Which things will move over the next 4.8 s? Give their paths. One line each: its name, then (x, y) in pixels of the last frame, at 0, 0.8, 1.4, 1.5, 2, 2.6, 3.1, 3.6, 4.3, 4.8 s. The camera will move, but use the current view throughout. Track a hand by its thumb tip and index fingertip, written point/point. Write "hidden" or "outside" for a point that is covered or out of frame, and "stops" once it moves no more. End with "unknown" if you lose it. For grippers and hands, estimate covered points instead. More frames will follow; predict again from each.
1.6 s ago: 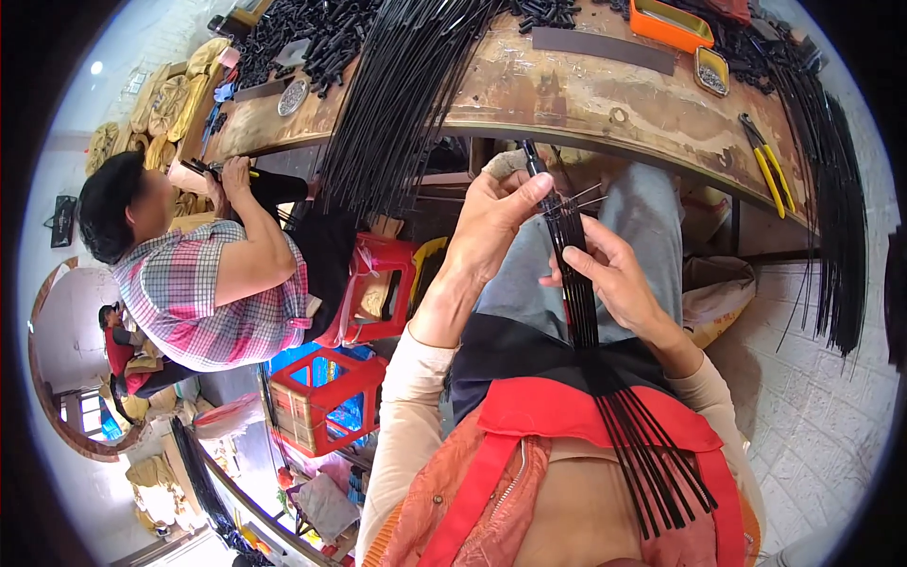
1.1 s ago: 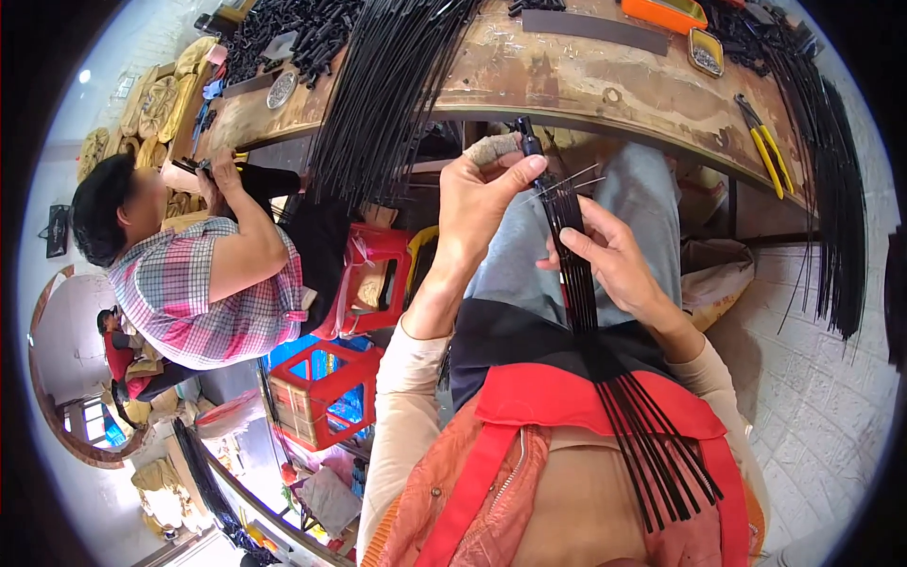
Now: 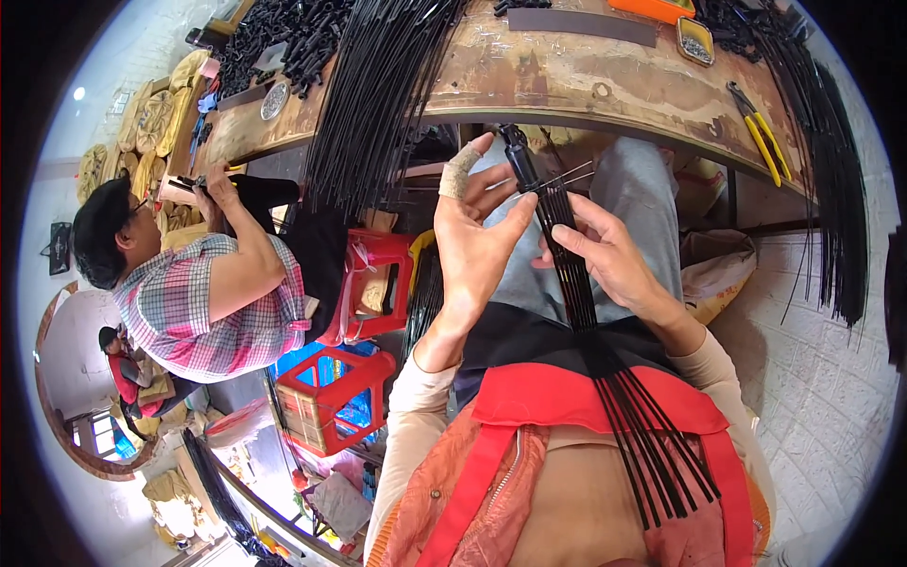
bundle of black umbrella ribs: (584, 326) (583, 325) (581, 328) (582, 328) (571, 290) (530, 249) (520, 245) (521, 237) (515, 250) (516, 256)
black plastic umbrella runner: (520, 159) (516, 168) (518, 164) (519, 165) (512, 155) (479, 148) (471, 152) (477, 153) (471, 160) (464, 164)
left hand: (534, 201)/(486, 143) (524, 211)/(513, 145) (527, 206)/(512, 153) (526, 207)/(515, 155) (526, 215)/(513, 174) (497, 198)/(501, 169) (488, 193)/(485, 159) (498, 206)/(500, 156) (494, 199)/(495, 163) (474, 208)/(468, 167)
right hand: (558, 230)/(539, 207) (560, 237)/(540, 221) (556, 236)/(537, 216) (558, 235)/(541, 216) (553, 231)/(532, 204) (531, 220)/(521, 205) (528, 216)/(516, 207) (532, 218)/(523, 208) (521, 218)/(514, 213) (530, 226)/(515, 222)

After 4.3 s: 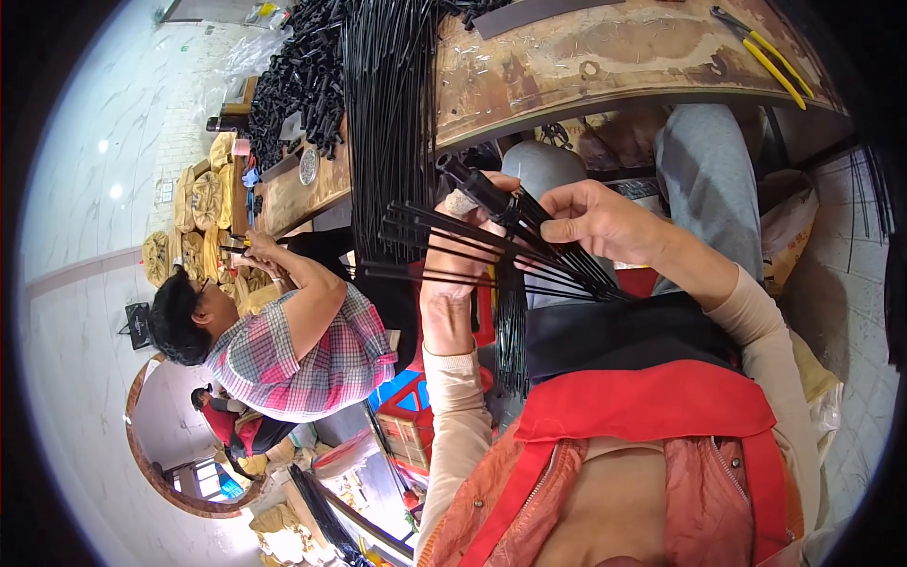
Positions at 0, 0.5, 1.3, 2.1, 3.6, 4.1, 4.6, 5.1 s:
bundle of black umbrella ribs: (544, 261) (548, 266) (552, 229) (554, 234) (538, 238) (567, 222) (571, 183) (560, 223)
black plastic umbrella runner: (478, 187) (476, 190) (505, 125) (498, 140) (498, 165) (525, 147) (567, 130) (546, 165)
yellow-handled pliers: (758, 50) (758, 50) (758, 50) (758, 50) (758, 50) (758, 50) (750, 32) (671, 227)
left hand: (509, 218)/(503, 182) (496, 230)/(484, 190) (551, 181)/(532, 167) (560, 180)/(540, 166) (553, 202)/(559, 194) (574, 174)/(588, 180) (602, 175)/(609, 156) (598, 208)/(609, 182)
right hand: (543, 228)/(537, 223) (551, 234)/(538, 234) (564, 202)/(562, 184) (561, 205)/(559, 193) (560, 209)/(536, 201) (599, 213)/(579, 200) (753, 45)/(757, 32) (688, 242)/(656, 200)

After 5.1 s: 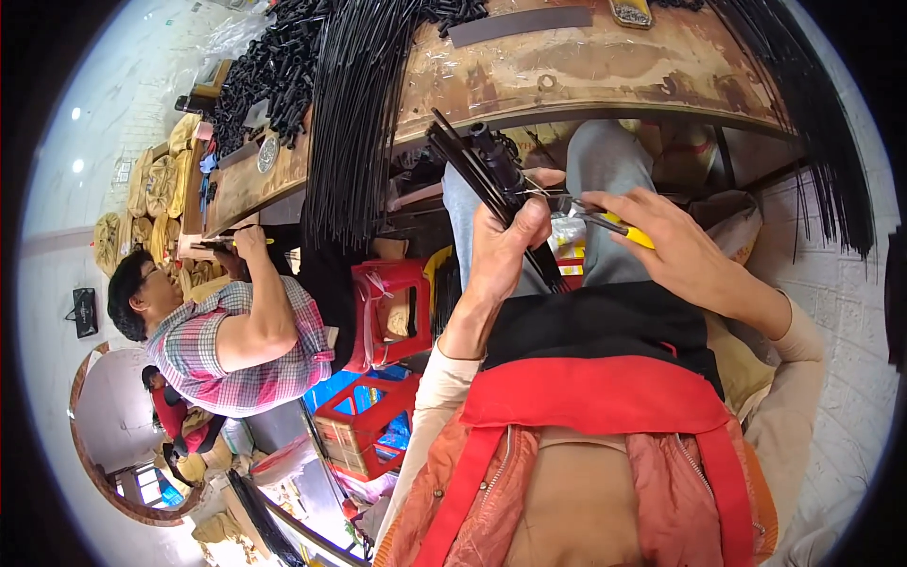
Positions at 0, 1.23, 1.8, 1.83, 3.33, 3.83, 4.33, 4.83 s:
bundle of black umbrella ribs: (505, 213) (524, 221) (516, 207) stops
black plastic umbrella runner: (496, 159) (536, 172) (523, 157) (524, 154) (521, 153) (527, 154) (518, 147) (519, 151)
yellow-handled pliers: (609, 221) (624, 246) (610, 212) (607, 199) (604, 225) (608, 214) (604, 187) (624, 176)
left hand: (541, 199)/(554, 180) (571, 226)/(584, 190) (564, 213)/(576, 178) (562, 209)/(575, 174) (550, 201)/(564, 206) (554, 202)/(559, 217) (556, 192)/(560, 201) (554, 196)/(552, 211)
right hand: (626, 237)/(596, 198) (628, 296)/(610, 255) (644, 262)/(632, 216) (646, 241)/(633, 190) (613, 246)/(616, 247) (616, 228)/(646, 254) (623, 219)/(645, 210) (655, 177)/(606, 133)

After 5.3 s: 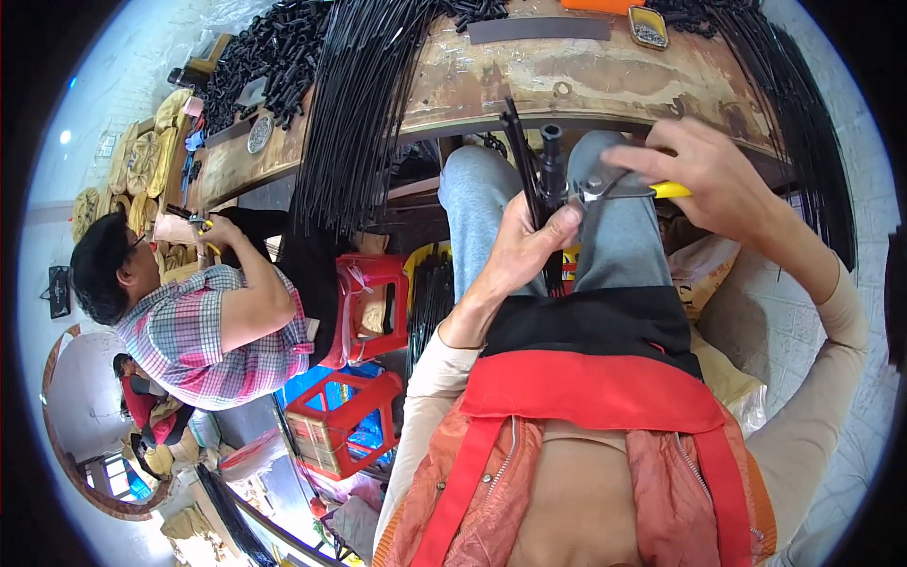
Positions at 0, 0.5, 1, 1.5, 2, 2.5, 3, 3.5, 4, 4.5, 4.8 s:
bundle of black umbrella ribs: (537, 207) (516, 198) (521, 199) (529, 207) (524, 200) (511, 202) (513, 206) (507, 218) (504, 211) (523, 214) (533, 199)
black plastic umbrella runner: (553, 163) (521, 149) (525, 150) (540, 163) (534, 146) (523, 153) (522, 158) (520, 177) (512, 173) (543, 172) (548, 152)
yellow-handled pliers: (645, 187) (622, 209) (613, 188) (631, 227) (624, 180) (620, 175) (618, 188) (606, 199) (611, 173) (625, 248) (638, 202)
left hand: (576, 210)/(566, 221) (554, 192)/(549, 207) (559, 194)/(551, 204) (566, 205)/(553, 220) (563, 197)/(563, 180) (533, 193)/(556, 203) (551, 200)/(552, 207) (549, 223)/(545, 227) (539, 221)/(538, 232) (566, 215)/(571, 170) (579, 199)/(580, 166)
right hand: (665, 188)/(623, 160) (632, 215)/(604, 172) (644, 195)/(602, 149) (636, 280)/(626, 215) (659, 208)/(629, 155) (644, 208)/(617, 152) (659, 210)/(619, 172) (639, 220)/(615, 184) (652, 184)/(618, 156) (640, 300)/(618, 258) (654, 225)/(637, 165)

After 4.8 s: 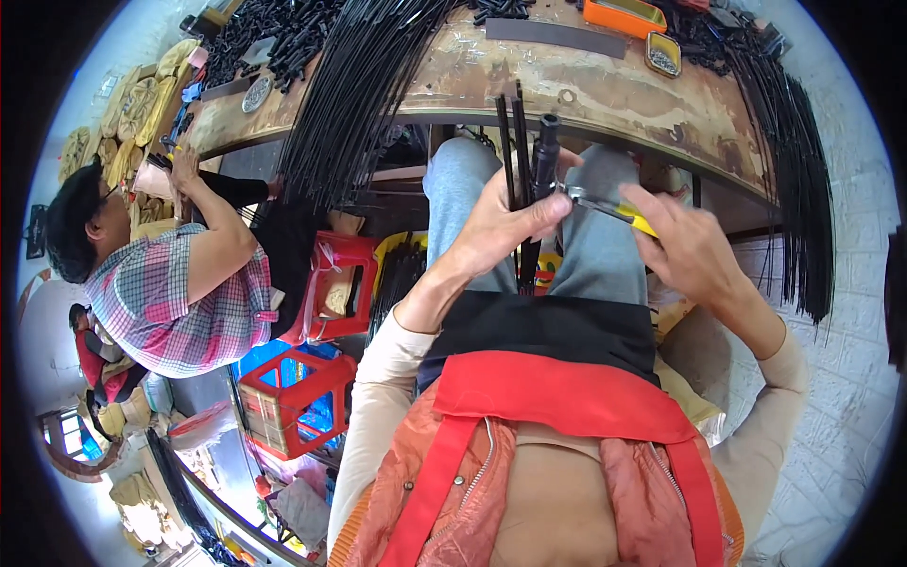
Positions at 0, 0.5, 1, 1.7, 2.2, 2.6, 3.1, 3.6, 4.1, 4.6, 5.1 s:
bundle of black umbrella ribs: (523, 196) (514, 200) (512, 216) (520, 213) (505, 202) (526, 151) (521, 144) (543, 165) (527, 239) (522, 218) (531, 207)
black plastic umbrella runner: (546, 152) (535, 161) (539, 185) (542, 181) (518, 168) (533, 111) (527, 111) (565, 117) (556, 190) (542, 171) (551, 159)
yellow-handled pliers: (626, 215) (614, 230) (596, 256) (614, 264) (634, 251) (666, 82) (660, 63) (659, 59) (667, 35) (680, 31) (690, 33)
left hand: (570, 203)/(574, 172) (564, 212)/(576, 188) (553, 238)/(559, 219) (559, 235)/(555, 231) (552, 216)/(555, 185) (542, 134)/(556, 149) (536, 133)/(551, 148) (566, 157)/(579, 166) (543, 218)/(571, 204) (530, 195)/(561, 196) (540, 178)/(567, 201)
right hand: (638, 240)/(632, 179) (637, 258)/(623, 217) (581, 267)/(587, 267) (607, 273)/(605, 308) (629, 249)/(639, 251) (663, 96)/(666, 88) (674, 72)/(665, 56) (667, 69)/(661, 58) (662, 50)/(671, 51) (667, 40)/(677, 47) (670, 39)/(672, 46)

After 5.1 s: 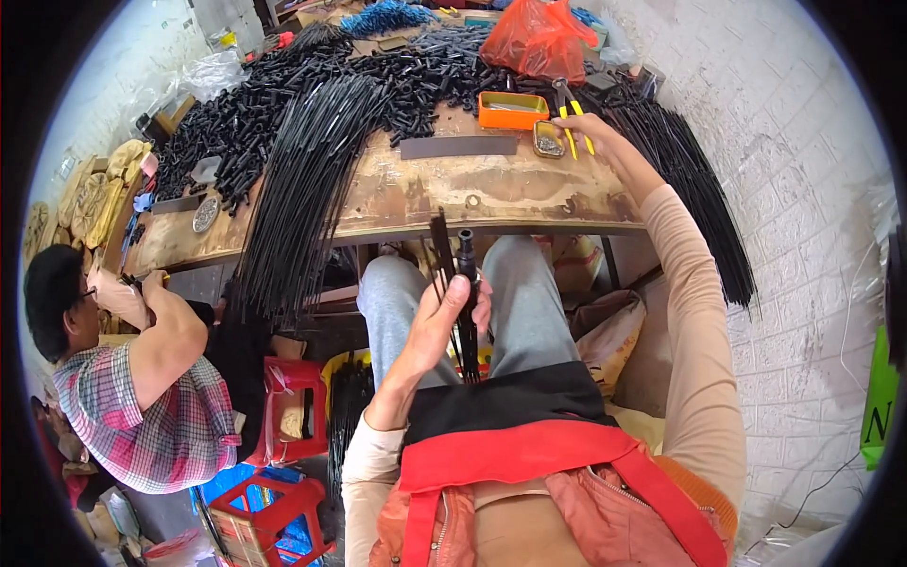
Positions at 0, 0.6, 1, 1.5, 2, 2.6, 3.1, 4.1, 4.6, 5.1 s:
bundle of black umbrella ribs: (458, 301) (452, 296) (434, 289) (451, 292) (448, 291) (448, 292) (434, 287) (456, 294) (395, 286) (533, 291)
black plastic umbrella runner: (466, 258) (457, 248) (441, 250) (465, 258) (461, 260) (463, 263) (447, 251) (480, 270) (347, 228) (376, 266)
yellow-handled pliers: (570, 111) (573, 120) (527, 229) (541, 245) (540, 257) (536, 256) (538, 290) (549, 313) (549, 202) (580, 192)
left hand: (461, 275)/(486, 290) (452, 263)/(476, 291) (439, 267)/(467, 259) (461, 278)/(489, 267) (465, 279)/(488, 263) (469, 280)/(488, 261) (439, 263)/(486, 264) (466, 287)/(504, 303) (347, 215)/(373, 215) (361, 262)/(396, 250)
right hand: (554, 122)/(556, 128) (550, 123)/(549, 131) (493, 271)/(491, 268) (498, 284)/(498, 269) (494, 287)/(495, 273) (495, 288)/(498, 273) (537, 311)/(540, 305) (552, 328)/(542, 334) (541, 228)/(548, 204) (619, 313)/(618, 288)

